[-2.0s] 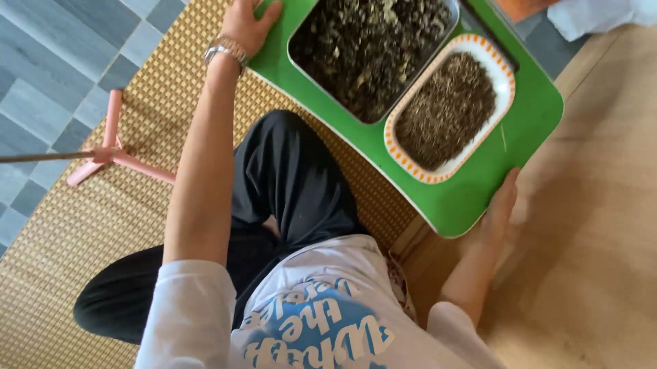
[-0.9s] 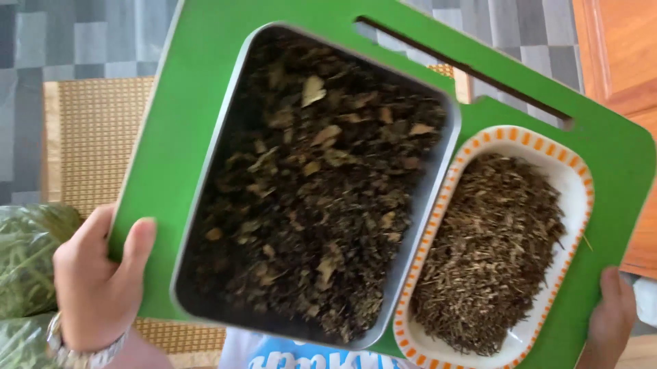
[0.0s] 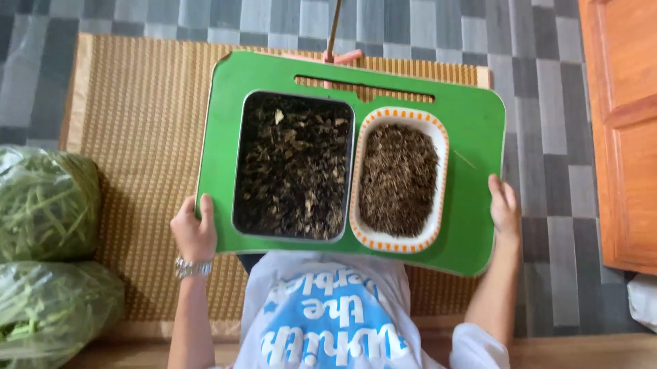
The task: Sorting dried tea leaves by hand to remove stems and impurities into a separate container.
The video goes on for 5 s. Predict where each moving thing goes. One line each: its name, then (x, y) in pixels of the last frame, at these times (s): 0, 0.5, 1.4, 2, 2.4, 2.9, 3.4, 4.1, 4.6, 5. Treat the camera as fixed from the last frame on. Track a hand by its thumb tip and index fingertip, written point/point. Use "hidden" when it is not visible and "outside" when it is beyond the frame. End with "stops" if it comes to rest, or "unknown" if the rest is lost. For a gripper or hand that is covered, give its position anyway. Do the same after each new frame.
green lap table: (352, 166) (342, 168) (343, 169) (343, 156) (341, 163) (335, 159) stops
metal tray of dried tea leaves: (295, 166) (285, 169) (285, 167) (291, 160) (288, 167) (281, 163) stops
white dish with orange-striped rim holding stems: (399, 179) (385, 170) (391, 167) (389, 166) (385, 173) (380, 167) stops
left hand: (205, 197)/(210, 204) (199, 200)/(208, 208) (281, 300)/(282, 295) (212, 185)/(210, 182) (216, 192)/(209, 179) (207, 184)/(200, 173) (277, 192)/(274, 188) (300, 198)/(305, 200) (298, 186)/(300, 190) (295, 190)/(298, 193)
right hand: (490, 177)/(496, 179) (472, 164)/(469, 164) (486, 173)/(476, 173) (483, 189)/(477, 199) (479, 190)/(474, 199) (479, 188)/(474, 197) (481, 186)/(480, 193) (447, 188)/(453, 192) (396, 195)/(401, 198) (380, 205)/(384, 207)

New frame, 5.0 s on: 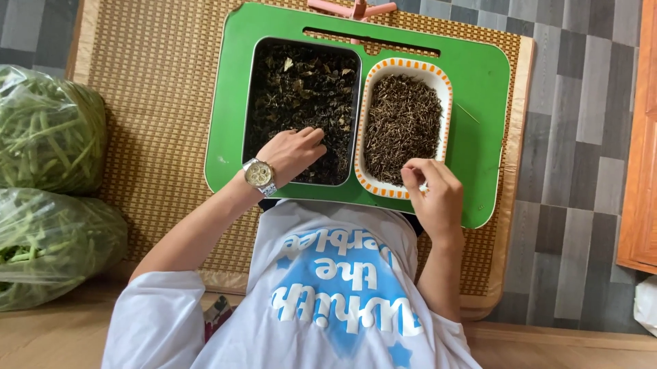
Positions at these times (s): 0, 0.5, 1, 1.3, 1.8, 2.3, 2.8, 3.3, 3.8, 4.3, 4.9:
left hand: (312, 149)/(315, 152) (312, 150)/(310, 154) (315, 151)/(310, 151) (317, 154)/(315, 153) (341, 158)/(334, 160) (302, 114)/(299, 105) (305, 106)/(307, 103) (302, 112)/(308, 107) (324, 139)/(328, 107) (307, 124)/(327, 114) (307, 84)/(317, 67)
right hand: (401, 167)/(404, 171) (392, 172)/(396, 175) (383, 174)/(385, 174) (356, 166)/(358, 166) (350, 161)/(351, 164) (400, 162)/(402, 165) (397, 160)/(401, 164) (401, 159)/(405, 166) (403, 161)/(405, 168) (397, 163)/(400, 169) (397, 162)/(400, 168)

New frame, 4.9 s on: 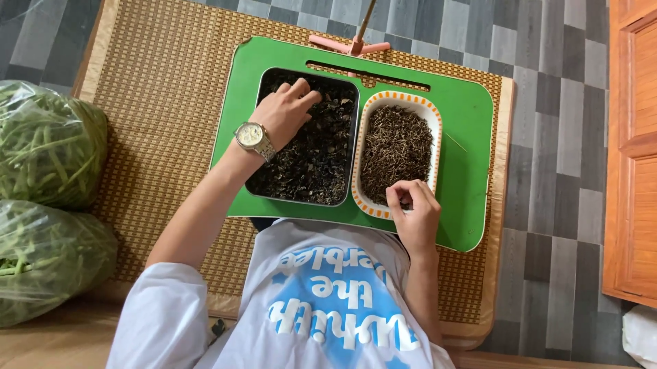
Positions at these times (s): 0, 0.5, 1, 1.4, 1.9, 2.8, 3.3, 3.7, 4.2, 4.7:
left hand: (306, 116)/(315, 101) (319, 141)/(326, 129) (320, 134)/(334, 128) (322, 135)/(327, 134) (329, 135)/(331, 133) (331, 153)/(333, 147) (323, 154)/(334, 147) (318, 146)/(326, 142) (322, 145)/(323, 139) (317, 145)/(328, 139)

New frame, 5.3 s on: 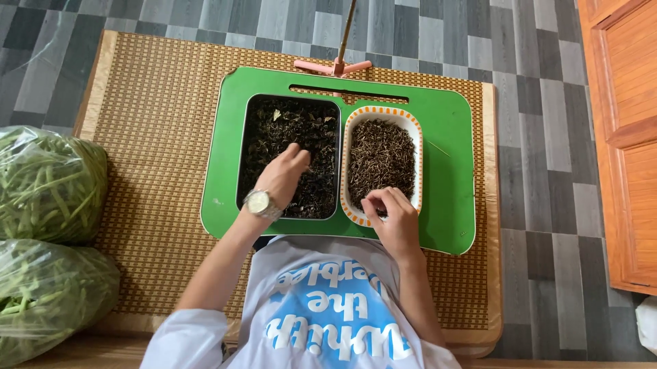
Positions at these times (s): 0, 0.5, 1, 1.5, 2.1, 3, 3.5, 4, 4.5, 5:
left hand: (299, 166)/(304, 162) (302, 177)/(300, 175) (302, 184)/(301, 175) (306, 197)/(308, 170) (282, 194)/(260, 179) (289, 194)/(268, 174) (290, 193)/(268, 175) (286, 190)/(269, 174) stops
right hand: (362, 199)/(366, 202) (309, 183)/(310, 177) (311, 182)/(314, 185) (304, 193)/(311, 196) (379, 176)/(381, 174) (292, 159)/(290, 153) (284, 163)/(282, 152) (288, 163)/(291, 155) (288, 164)/(291, 150) (289, 169)/(287, 152)

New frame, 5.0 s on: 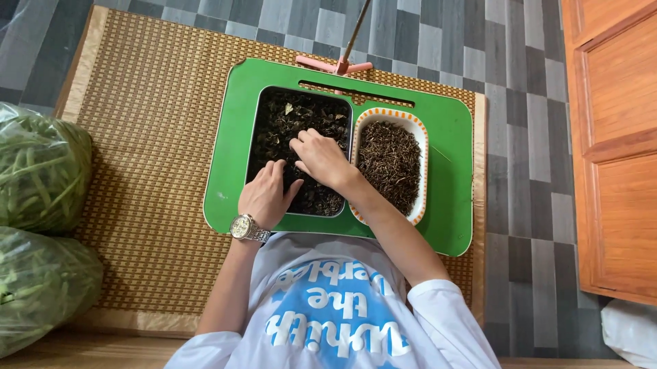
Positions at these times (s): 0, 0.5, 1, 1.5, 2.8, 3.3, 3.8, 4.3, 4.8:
left hand: (299, 184)/(282, 164) (298, 185)/(283, 165) (298, 186)/(283, 165) (299, 185)/(285, 168) (299, 185)/(284, 169) (300, 184)/(283, 167) (310, 170)/(302, 160) (309, 167)/(308, 162) (314, 159)/(311, 157)
right hand: (299, 163)/(298, 146) (305, 162)/(307, 157) (289, 150)/(288, 137) (294, 158)/(297, 151) (305, 144)/(308, 145) (371, 170)/(374, 165) (389, 185)/(388, 184) stops

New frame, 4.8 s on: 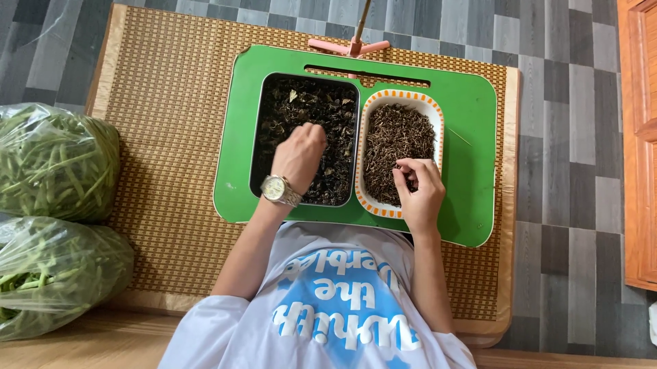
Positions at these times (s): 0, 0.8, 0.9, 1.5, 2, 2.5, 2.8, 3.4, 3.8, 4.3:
left hand: (322, 142)/(319, 141) (330, 143)/(322, 138) (329, 147)/(319, 139) (320, 157)/(316, 143) (316, 154)/(315, 139) (324, 145)/(316, 139) (318, 145)/(316, 139) (314, 138)/(317, 134) (310, 136)/(309, 132) (320, 139)/(314, 129)
right hand: (395, 168)/(398, 162) (409, 168)/(402, 165) (409, 169)/(402, 166) (406, 168)/(399, 167) (403, 166)/(399, 166) stops

